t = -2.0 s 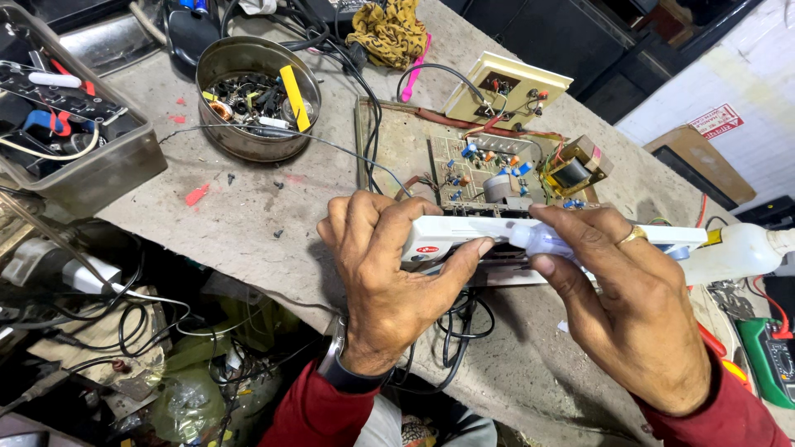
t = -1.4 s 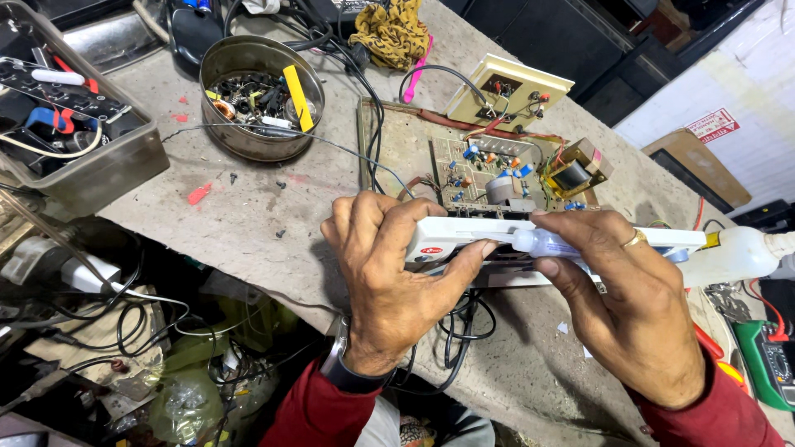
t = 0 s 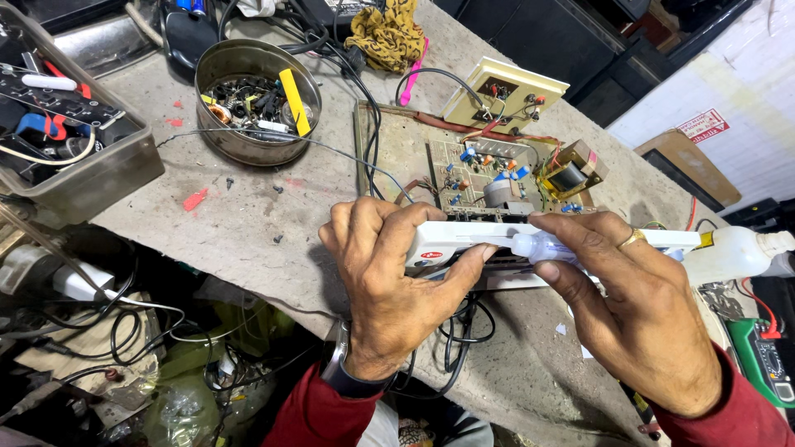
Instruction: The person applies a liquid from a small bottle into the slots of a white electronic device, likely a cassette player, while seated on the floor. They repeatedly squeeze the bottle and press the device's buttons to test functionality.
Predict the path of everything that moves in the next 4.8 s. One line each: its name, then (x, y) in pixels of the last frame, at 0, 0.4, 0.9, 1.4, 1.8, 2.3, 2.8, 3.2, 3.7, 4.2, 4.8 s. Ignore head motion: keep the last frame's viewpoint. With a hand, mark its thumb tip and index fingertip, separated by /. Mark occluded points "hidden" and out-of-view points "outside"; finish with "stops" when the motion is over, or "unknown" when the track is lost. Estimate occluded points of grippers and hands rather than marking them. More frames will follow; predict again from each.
small translucent glue bottle: (544, 247) (551, 249) (564, 249) (581, 252) (610, 254) (616, 255) (616, 256) (618, 258) (632, 266) (565, 301) (583, 321)
white cassette player: (524, 233) (529, 234) (537, 238) (545, 241) (546, 246) (546, 249) (545, 249) (546, 250) (547, 252) (549, 242) (564, 257)
left hand: (483, 254)/(433, 213) (486, 252)/(434, 214) (480, 250)/(433, 210) (478, 251)/(432, 213) (474, 254)/(428, 215) (469, 255)/(422, 215) (469, 256)/(421, 215) (470, 256)/(419, 215) (471, 257)/(421, 216) (469, 242)/(416, 212) (471, 251)/(424, 210)
right hand: (543, 271)/(541, 217) (550, 272)/(548, 219) (562, 274)/(562, 220) (578, 276)/(582, 228) (603, 273)/(607, 230) (608, 273)/(613, 230) (612, 276)/(616, 231) (612, 280)/(614, 232) (624, 282)/(625, 246) (564, 315)/(604, 273) (629, 310)/(676, 284)

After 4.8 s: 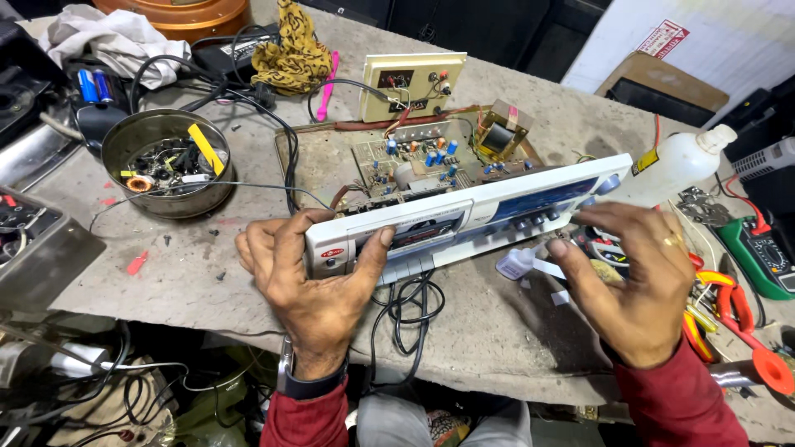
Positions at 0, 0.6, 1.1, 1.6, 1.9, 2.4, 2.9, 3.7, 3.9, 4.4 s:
white cassette player: (467, 219) (468, 220) (473, 215) (478, 218) (475, 216) (477, 217) (484, 216) (484, 215) (484, 211) (490, 227)
left hand: (387, 237)/(325, 215) (385, 238)/(319, 208) (384, 235)/(327, 212) (371, 235)/(329, 209) (367, 234)/(326, 216) (366, 237)/(334, 201) (391, 228)/(392, 173) (409, 220)/(401, 165) (407, 215)/(396, 161) (409, 232)/(364, 182)
right hand: (551, 248)/(584, 212) (469, 211)/(465, 181) (472, 209)/(472, 185) (475, 209)/(476, 183) (473, 210)/(474, 184) (470, 212)/(463, 184) (467, 210)/(457, 184) (463, 210)/(454, 183) (462, 207)/(453, 182) (470, 209)/(459, 183)

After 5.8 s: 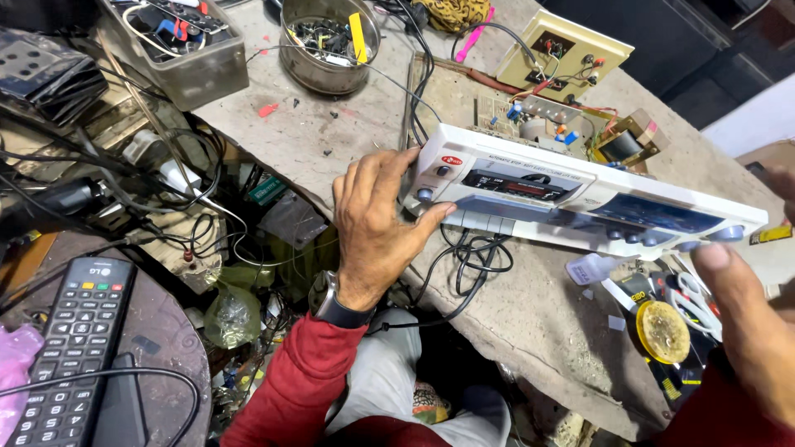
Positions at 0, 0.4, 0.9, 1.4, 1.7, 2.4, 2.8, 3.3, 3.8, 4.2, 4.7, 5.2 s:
small translucent glue bottle: (589, 268) (589, 268) (589, 268) (589, 267) (585, 265) (488, 253) (474, 244) (489, 254) (477, 238) (469, 228) (464, 227) (462, 225)
white cassette player: (581, 199) (579, 195) (575, 203) (574, 199) (571, 192) (565, 193) (568, 194) (575, 194) (571, 193) (566, 190) (559, 187) (555, 182)
left hand: (450, 211)/(413, 150) (447, 213)/(411, 152) (446, 212)/(406, 172) (449, 212)/(398, 179) (449, 209)/(402, 174) (445, 207)/(400, 192) (442, 206)/(400, 190) (448, 209)/(404, 178) stops
right hand: (693, 249)/(761, 194) (620, 330)/(660, 311) (592, 293)/(643, 286) (587, 278)/(616, 279) (581, 277)/(605, 275) (491, 283)/(514, 251) (479, 271)/(501, 237) (491, 280)/(519, 244) (483, 261)/(509, 233) (480, 252)/(507, 223) (483, 251)/(510, 221) (488, 251)/(516, 219)

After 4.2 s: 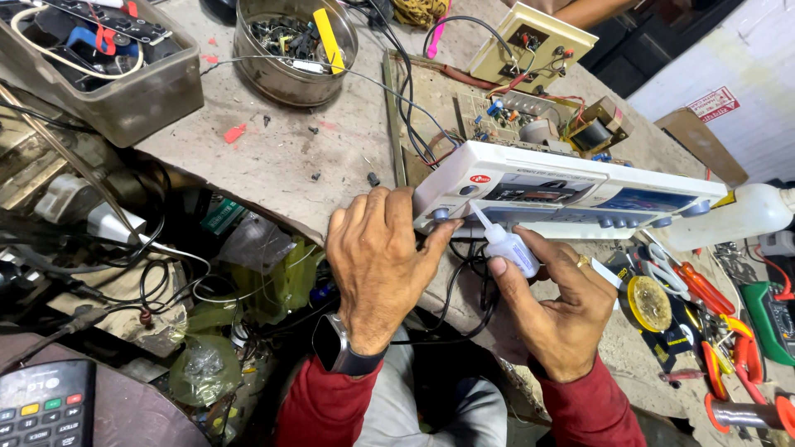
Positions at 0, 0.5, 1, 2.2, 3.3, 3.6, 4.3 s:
small translucent glue bottle: (511, 251) (511, 252) (518, 253) (717, 265) (755, 304) (742, 276) (743, 269)
white cassette player: (584, 195) (579, 193) (576, 189) (613, 217) (720, 211) (730, 204) (733, 198)
left hand: (454, 224)/(408, 196) (453, 227)/(408, 195) (454, 226)/(409, 197) (472, 283)/(433, 244) (583, 307)/(544, 248) (588, 301)/(552, 240) (589, 297)/(549, 231)
right hand: (496, 263)/(520, 230) (500, 262)/(525, 229) (507, 262)/(536, 227) (699, 283)/(709, 258) (703, 304)/(749, 278) (691, 277)/(735, 247) (686, 267)/(728, 233)

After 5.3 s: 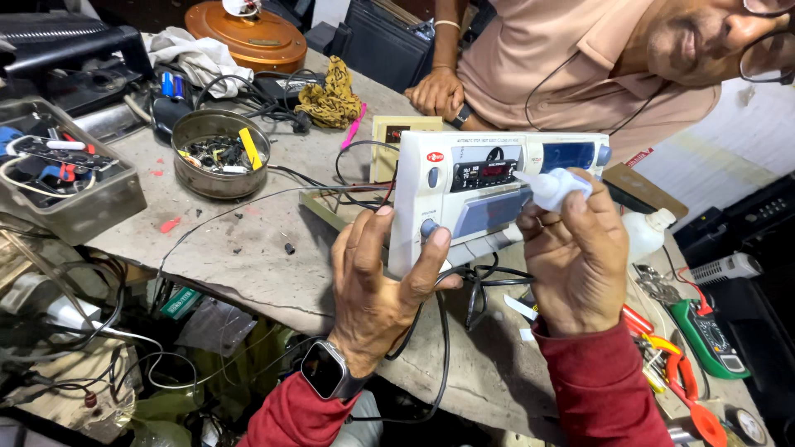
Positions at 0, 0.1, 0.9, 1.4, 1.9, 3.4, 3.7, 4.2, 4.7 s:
small translucent glue bottle: (556, 189) (538, 186) (511, 192) (508, 191) (509, 188) (505, 184) stops
white cassette player: (512, 191) (507, 190) (506, 180) (506, 181) (506, 178) (501, 176) stops
left hand: (456, 278)/(445, 241) (451, 272)/(445, 235) (452, 265)/(449, 223) (452, 264)/(447, 222) (453, 263)/(448, 220) (452, 264)/(443, 218) stops
right hand: (577, 202)/(572, 176) (561, 193)/(551, 171) (513, 200)/(529, 173) (510, 198)/(531, 173) (509, 193)/(533, 170) (506, 191)/(534, 164) stops

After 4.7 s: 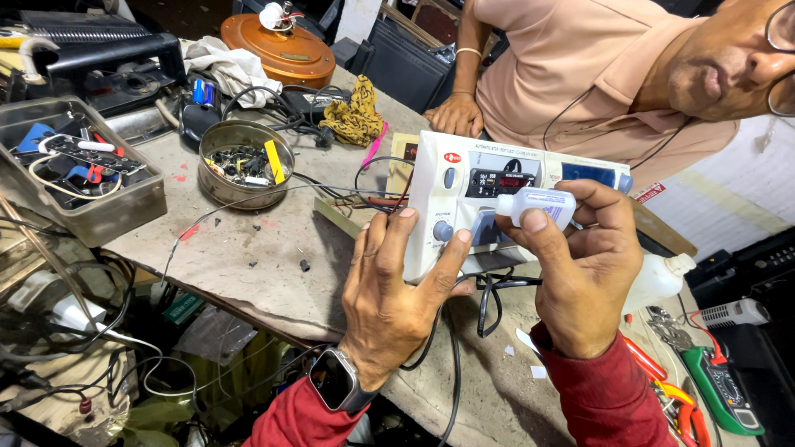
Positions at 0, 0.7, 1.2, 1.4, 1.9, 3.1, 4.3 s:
small translucent glue bottle: (539, 206) (571, 222) (608, 312) (599, 351) (550, 393) stops
white cassette player: (530, 194) (530, 197) (529, 203) (530, 217) (522, 224) (533, 221) (488, 255)
left hand: (471, 283)/(467, 235) (468, 282)/(469, 236) (460, 276)/(461, 233) (444, 276)/(455, 237) (415, 278)/(456, 256) (436, 289)/(445, 254) (376, 291)/(328, 237)
right hand: (535, 213)/(563, 185) (590, 232)/(596, 205) (632, 325)/(627, 310) (611, 367)/(622, 341) (548, 409)/(569, 380) (448, 253)/(520, 119) (395, 282)/(464, 211)

